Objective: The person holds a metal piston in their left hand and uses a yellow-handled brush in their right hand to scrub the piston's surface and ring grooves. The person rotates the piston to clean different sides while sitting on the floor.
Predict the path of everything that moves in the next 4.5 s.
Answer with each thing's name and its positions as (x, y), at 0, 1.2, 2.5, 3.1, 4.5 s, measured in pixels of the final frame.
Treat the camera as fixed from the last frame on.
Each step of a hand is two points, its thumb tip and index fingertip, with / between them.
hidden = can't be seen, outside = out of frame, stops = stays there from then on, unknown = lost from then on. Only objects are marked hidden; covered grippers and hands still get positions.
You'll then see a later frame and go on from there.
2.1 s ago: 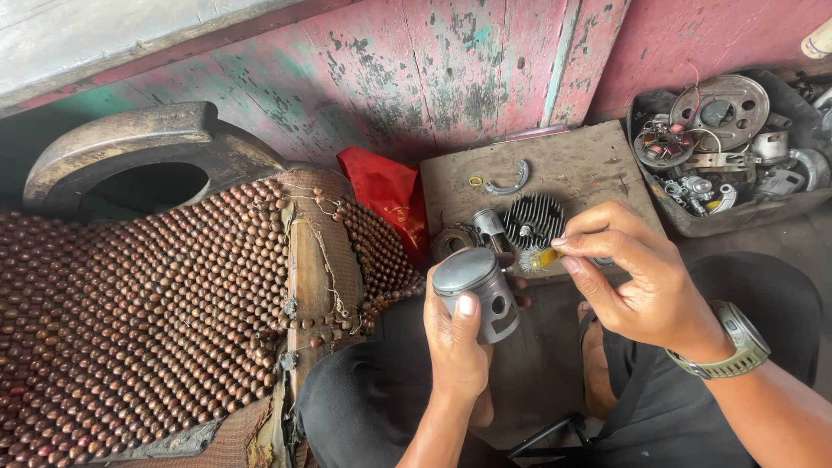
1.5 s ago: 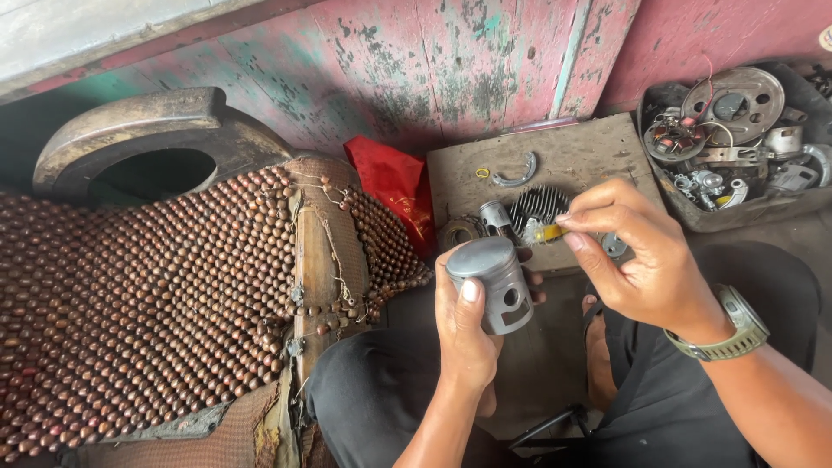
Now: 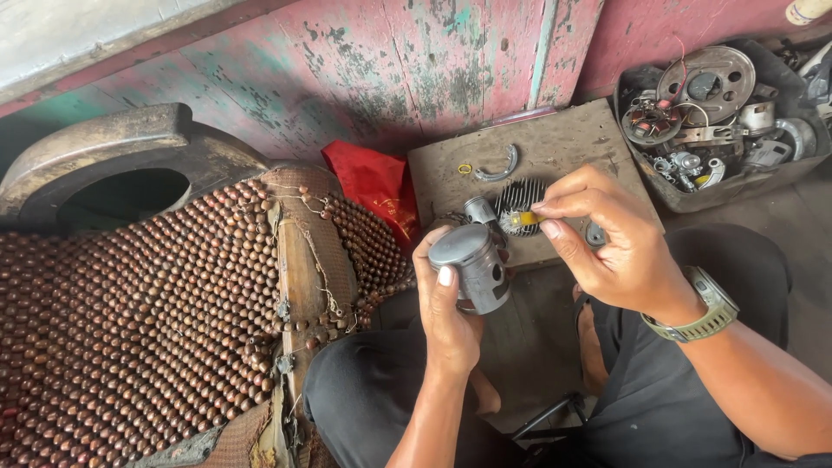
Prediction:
gray metal piston: (471, 268) (483, 267) (492, 265) (487, 264) (470, 283)
yellow-handled brush: (529, 218) (529, 230) (537, 220) (537, 222) (543, 227)
left hand: (451, 268)/(455, 232) (521, 275)/(448, 242) (524, 283)/(464, 239) (519, 272)/(468, 237) (419, 266)/(505, 238)
right hand: (549, 222)/(542, 214) (510, 282)/(497, 190) (522, 277)/(515, 181) (529, 256)/(510, 186) (537, 272)/(537, 204)

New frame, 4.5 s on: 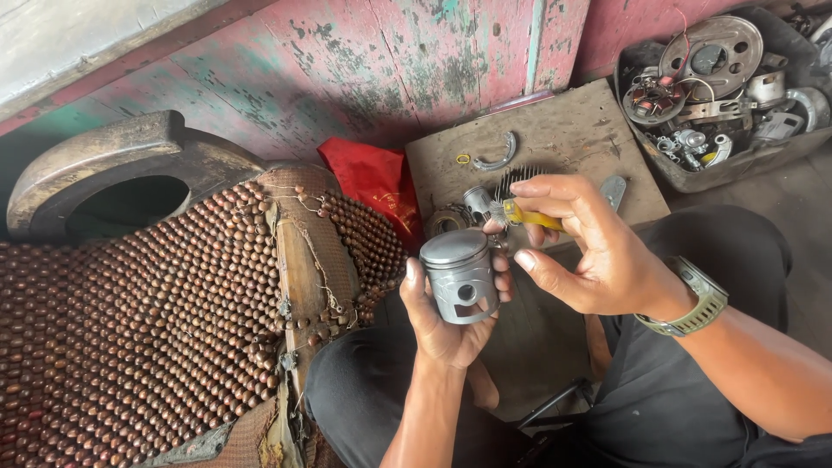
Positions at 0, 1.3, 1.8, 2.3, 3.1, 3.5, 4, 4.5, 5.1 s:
gray metal piston: (460, 276) (457, 279) (455, 281) (452, 285) (460, 287) (459, 296) (464, 293) (463, 296) (457, 302)
yellow-handled brush: (530, 217) (531, 224) (533, 223) (531, 226) (530, 239) (527, 243) (527, 245) (533, 240) (534, 236)
left hand: (408, 261)/(495, 229) (407, 255)/(482, 236) (403, 261)/(481, 230) (404, 274)/(470, 235) (415, 271)/(487, 240) (413, 280)/(483, 247) (425, 300)/(476, 253) (420, 288)/(489, 250) (405, 303)/(484, 248)
right hand: (526, 263)/(523, 194) (530, 268)/(529, 204) (528, 266)/(532, 201) (528, 270)/(527, 207) (528, 282)/(530, 218) (525, 284)/(527, 220) (525, 288)/(526, 221) (530, 279)/(535, 218) (528, 278)/(536, 217)

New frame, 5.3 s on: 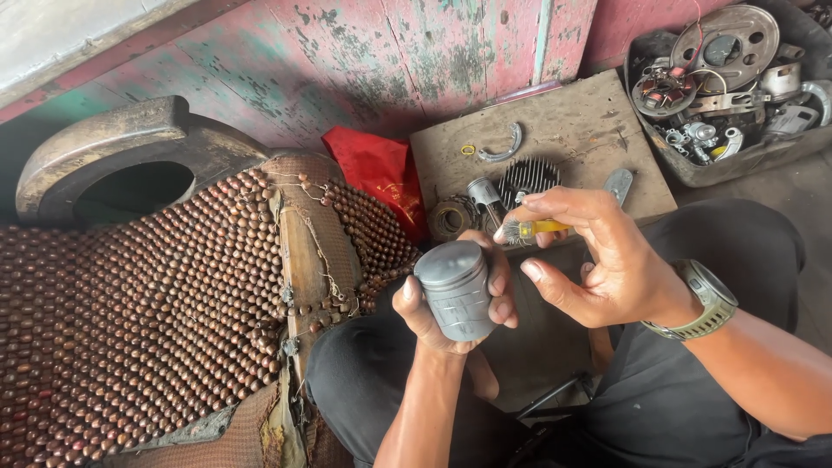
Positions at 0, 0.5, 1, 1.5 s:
gray metal piston: (456, 291) (459, 291) (463, 283) (475, 276)
left hand: (411, 281)/(488, 254) (410, 273)/(490, 248) (409, 258)/(494, 239) (426, 262)/(489, 228)

